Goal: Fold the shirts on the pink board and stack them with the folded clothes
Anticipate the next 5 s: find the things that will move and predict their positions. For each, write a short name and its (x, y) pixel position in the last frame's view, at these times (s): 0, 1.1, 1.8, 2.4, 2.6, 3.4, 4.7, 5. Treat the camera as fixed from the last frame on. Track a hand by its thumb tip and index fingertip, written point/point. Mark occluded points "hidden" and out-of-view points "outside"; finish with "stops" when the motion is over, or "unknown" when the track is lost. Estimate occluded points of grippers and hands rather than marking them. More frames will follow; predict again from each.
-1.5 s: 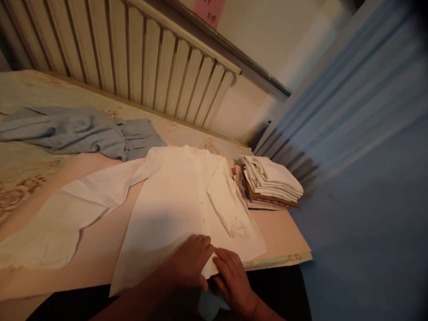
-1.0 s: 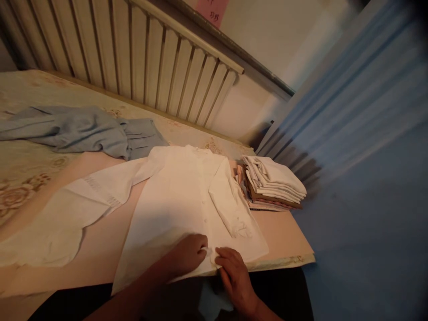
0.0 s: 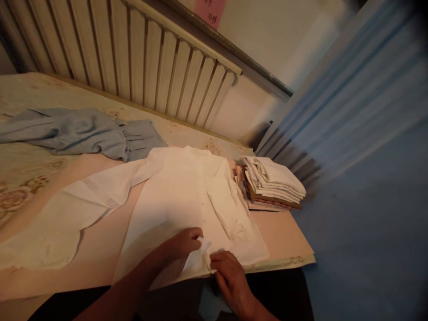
left hand: (199, 246)/(200, 245) (200, 234)/(205, 235) (204, 248)/(214, 232) stops
right hand: (220, 271)/(210, 269) (262, 230)/(261, 227) (258, 226)/(256, 227) (240, 218)/(236, 213) (239, 210)/(237, 209) (223, 204)/(220, 198) (240, 228)/(238, 227) (229, 230)/(228, 230)

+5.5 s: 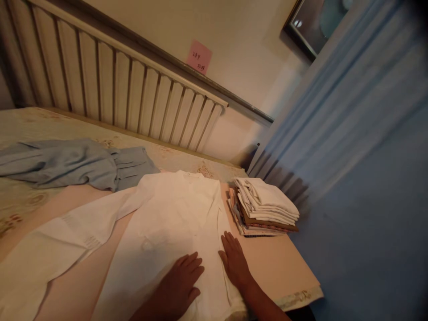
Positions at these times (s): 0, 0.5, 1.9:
white long-sleeved shirt: (177, 241) (180, 242) (184, 233)
left hand: (194, 289)/(206, 269) (158, 229)/(158, 221) (160, 221)/(157, 228)

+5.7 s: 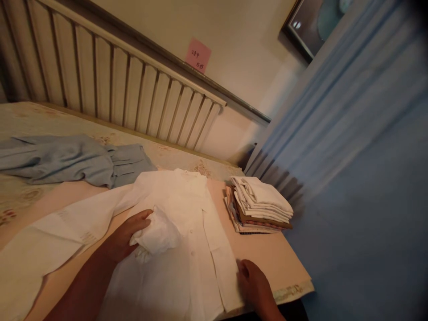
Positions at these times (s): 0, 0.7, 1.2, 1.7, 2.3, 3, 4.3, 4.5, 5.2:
white long-sleeved shirt: (175, 243) (177, 233) (177, 214) (179, 218) (178, 221) (172, 228) (166, 240) stops
right hand: (242, 273)/(238, 266) (219, 204)/(216, 208) (206, 178)/(202, 177) (204, 176)/(205, 175) (198, 189)/(200, 184) (189, 207)/(189, 195) (184, 215)/(182, 206) stops

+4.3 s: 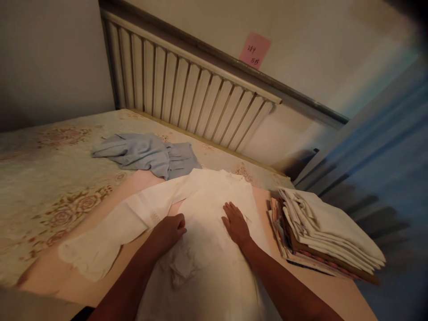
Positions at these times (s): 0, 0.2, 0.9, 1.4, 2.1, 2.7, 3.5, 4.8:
white long-sleeved shirt: (207, 239) (208, 239) (208, 237) (210, 236) (211, 236) (212, 236) (217, 235) (217, 243)
left hand: (182, 230)/(180, 231) (182, 234)/(182, 233) (185, 232)/(187, 228) (198, 235)/(201, 229) (199, 236)/(203, 230) (203, 235)/(205, 227) (220, 242)/(218, 237) (213, 233)/(211, 230)
right hand: (225, 217)/(223, 207) (225, 217)/(222, 207) (225, 217)/(223, 207) (225, 217)/(223, 206) (226, 216)/(223, 206) (226, 222)/(223, 212) (219, 242)/(215, 241) (236, 233)/(235, 218)

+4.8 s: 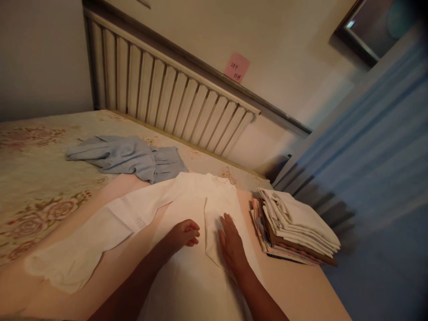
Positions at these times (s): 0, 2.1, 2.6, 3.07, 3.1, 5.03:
white long-sleeved shirt: (204, 243) (202, 240) (206, 240) (203, 246) (203, 246) (211, 219)
left hand: (200, 232)/(198, 230) (180, 213)/(179, 209) (184, 217)/(183, 214) (169, 224)/(168, 217) (168, 227)/(168, 221) (191, 238)/(192, 236)
right hand: (222, 232)/(221, 218) (231, 206)/(231, 200) (241, 242)/(237, 245) (229, 251)/(229, 251) (230, 250)/(230, 250) (204, 178)/(204, 179)

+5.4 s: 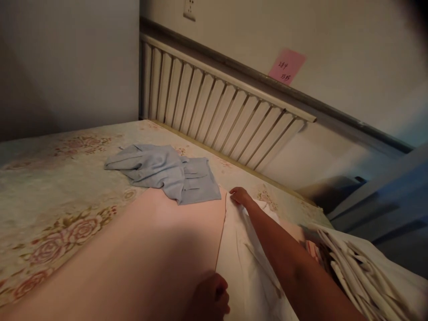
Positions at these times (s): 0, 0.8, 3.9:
white long-sleeved shirt: (247, 263) (253, 274) outside
left hand: (225, 296)/(228, 294) (232, 304)/(232, 299) (234, 304)/(235, 299)
right hand: (229, 193)/(231, 191) (248, 203)/(243, 195) outside

